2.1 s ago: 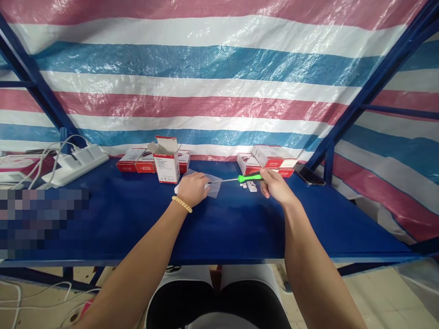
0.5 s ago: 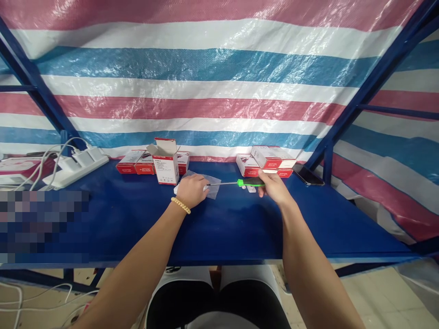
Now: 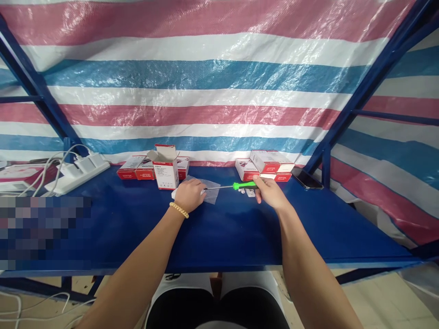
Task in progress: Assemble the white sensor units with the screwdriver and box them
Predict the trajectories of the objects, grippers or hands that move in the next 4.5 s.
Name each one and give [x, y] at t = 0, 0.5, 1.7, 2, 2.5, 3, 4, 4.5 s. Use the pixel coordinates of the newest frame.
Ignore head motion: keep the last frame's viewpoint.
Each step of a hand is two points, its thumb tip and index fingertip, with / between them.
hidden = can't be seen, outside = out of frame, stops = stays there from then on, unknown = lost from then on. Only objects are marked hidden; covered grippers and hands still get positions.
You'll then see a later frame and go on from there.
green and black screwdriver: [237, 186] [237, 184] [241, 181] [238, 181] [239, 180] [257, 177] [256, 181] [257, 186]
white sensor unit: [190, 193] [191, 193] [198, 188] [197, 187] [199, 187] [209, 191] [211, 197] [214, 191]
left hand: [204, 192]/[204, 189] [205, 192]/[206, 190] [209, 184]/[207, 181] [207, 183]/[206, 180] [208, 184]/[206, 180] [217, 192]/[216, 186] [211, 199]/[217, 195] [219, 195]/[220, 185]
right hand: [252, 175]/[258, 195] [255, 176]/[254, 180] [260, 169]/[255, 179] [257, 171]/[252, 178] [268, 168]/[251, 175] [284, 165]/[272, 175] [275, 174]/[271, 178] [266, 175]/[269, 176]

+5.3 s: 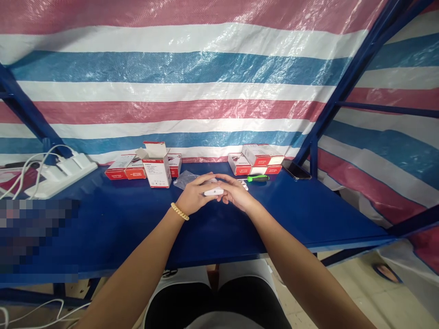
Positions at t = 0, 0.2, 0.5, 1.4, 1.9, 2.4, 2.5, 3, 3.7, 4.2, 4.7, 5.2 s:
white sensor unit: [213, 191] [215, 191] [212, 191] [207, 186] [214, 186] [213, 183] [213, 183] [214, 186] [210, 183] [213, 187] [213, 188] [212, 184]
left hand: [217, 194]/[221, 185] [218, 195]/[222, 184] [218, 197]/[222, 181] [213, 197]/[209, 174] [213, 199]/[210, 174] [214, 193]/[209, 175] [215, 192]/[209, 175] [212, 195]/[212, 178] [214, 191]/[206, 168] [219, 194]/[212, 179] [220, 194]/[215, 181] [214, 192]/[207, 175]
right hand: [217, 182]/[213, 176] [217, 181]/[212, 177] [216, 186]/[213, 175] [213, 190]/[210, 181] [218, 184]/[214, 183] [215, 196]/[216, 177] [215, 195]/[217, 178] [216, 192]/[216, 180] [215, 188]/[214, 180] [219, 192]/[213, 186] [221, 192]/[213, 185] [219, 190]/[215, 178]

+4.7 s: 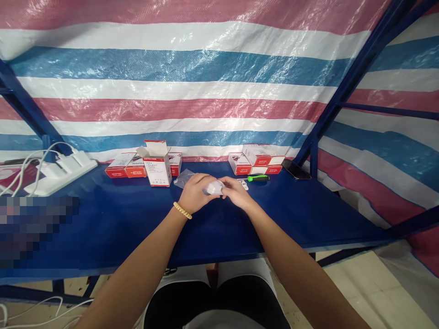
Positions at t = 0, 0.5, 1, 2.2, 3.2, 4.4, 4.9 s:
white sensor unit: [214, 187] [212, 183] [210, 183] [224, 177] [223, 185] [219, 177] [211, 180]
clear plastic bag: [184, 178] [184, 178] [184, 178] [193, 179] [195, 179] [208, 162] [202, 168]
left hand: [221, 193]/[216, 180] [215, 192]/[208, 174] [216, 191]/[205, 171] [211, 194]/[207, 194] [200, 177]/[201, 180] [211, 177]/[200, 169] [212, 188]/[211, 178]
right hand: [222, 191]/[214, 184] [219, 189]/[215, 177] [216, 196]/[215, 187] [220, 189]/[228, 176] [223, 196]/[222, 181] [209, 193]/[223, 177] [212, 189]/[220, 179]

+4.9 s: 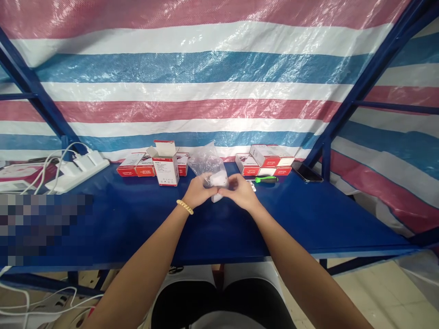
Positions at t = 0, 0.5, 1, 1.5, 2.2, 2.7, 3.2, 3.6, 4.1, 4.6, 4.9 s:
white sensor unit: [218, 180] [220, 184] [219, 183] [220, 186] [217, 187] [216, 189] [219, 185] [218, 185] [218, 183] stops
clear plastic bag: [209, 168] [220, 176] [219, 183] [221, 186] [216, 188] [216, 188] [217, 184] [218, 186] [217, 184] stops
left hand: [219, 189]/[218, 179] [222, 187]/[217, 175] [222, 189]/[221, 181] [221, 191]/[218, 175] [218, 185]/[210, 189] [214, 204]/[205, 201] [213, 185]/[211, 190] [208, 192]/[210, 183] [214, 193]/[213, 193] [213, 181]/[212, 182] [210, 177]/[214, 178]
right hand: [219, 190]/[227, 179] [218, 200]/[217, 186] [220, 194]/[221, 180] [221, 200]/[218, 186] [218, 194]/[227, 199] [220, 205]/[223, 192] [229, 186]/[227, 185] [226, 192]/[227, 186] [228, 193]/[228, 194] [230, 180]/[233, 180] [221, 191]/[224, 183]

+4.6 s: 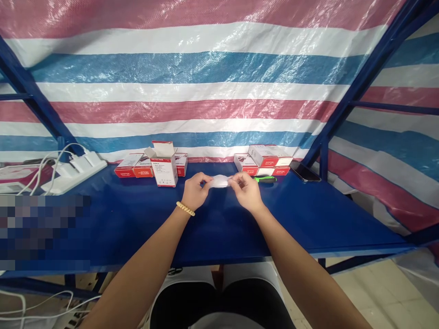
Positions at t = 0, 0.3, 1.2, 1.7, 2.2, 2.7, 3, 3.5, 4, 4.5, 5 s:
clear plastic bag: [219, 182] [217, 182] [218, 184] [217, 187] [218, 185] [217, 191] [216, 190] [219, 182] [218, 183] [218, 184] [215, 186]
left hand: [211, 181]/[211, 183] [208, 178]/[213, 178] [211, 177]/[211, 182] [208, 186]/[207, 191] [207, 185]/[208, 187] [206, 198]/[211, 187] [212, 204]/[212, 197] [214, 183]/[209, 185] [213, 177]/[205, 182] [210, 177]/[206, 184] [209, 186]/[205, 192]
right hand: [228, 180]/[232, 180] [220, 191]/[223, 183] [227, 180]/[227, 186] [226, 188]/[226, 193] [229, 183]/[229, 189] [224, 211]/[224, 191] [225, 204]/[228, 199] [224, 189]/[228, 179] [228, 182]/[235, 185] [228, 179]/[233, 184] [226, 187]/[229, 191]

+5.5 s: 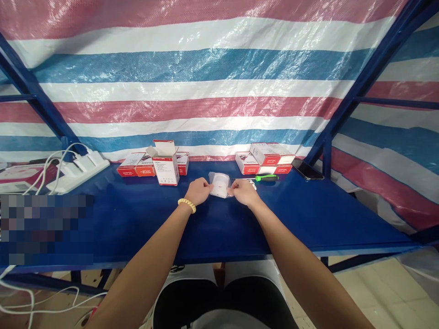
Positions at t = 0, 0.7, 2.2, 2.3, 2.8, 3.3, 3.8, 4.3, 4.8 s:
white sensor unit: [219, 186] [222, 184] [232, 177] [235, 176] [242, 170] [237, 174] [238, 176] [238, 176] [233, 177]
clear plastic bag: [219, 186] [222, 183] [230, 182] [233, 179] [240, 173] [235, 177] [237, 179] [238, 177] [233, 178]
red and white carton with flaps: [166, 168] [166, 168] [166, 168] [165, 165] [180, 162] [209, 178] [214, 181] stops
left hand: [212, 185]/[208, 190] [215, 182]/[209, 185] [195, 163]/[186, 164] [184, 163]/[162, 162] [186, 175]/[170, 160] [198, 186]/[204, 166] [209, 190]/[212, 169] [217, 192]/[211, 169] [217, 191]/[208, 167]
right hand: [228, 190]/[233, 192] [229, 190]/[231, 191] [224, 188]/[234, 164] [227, 183]/[238, 163] [234, 174]/[250, 159] [227, 181]/[247, 163] [229, 181]/[250, 164] [232, 177]/[248, 165] [227, 184]/[226, 171]

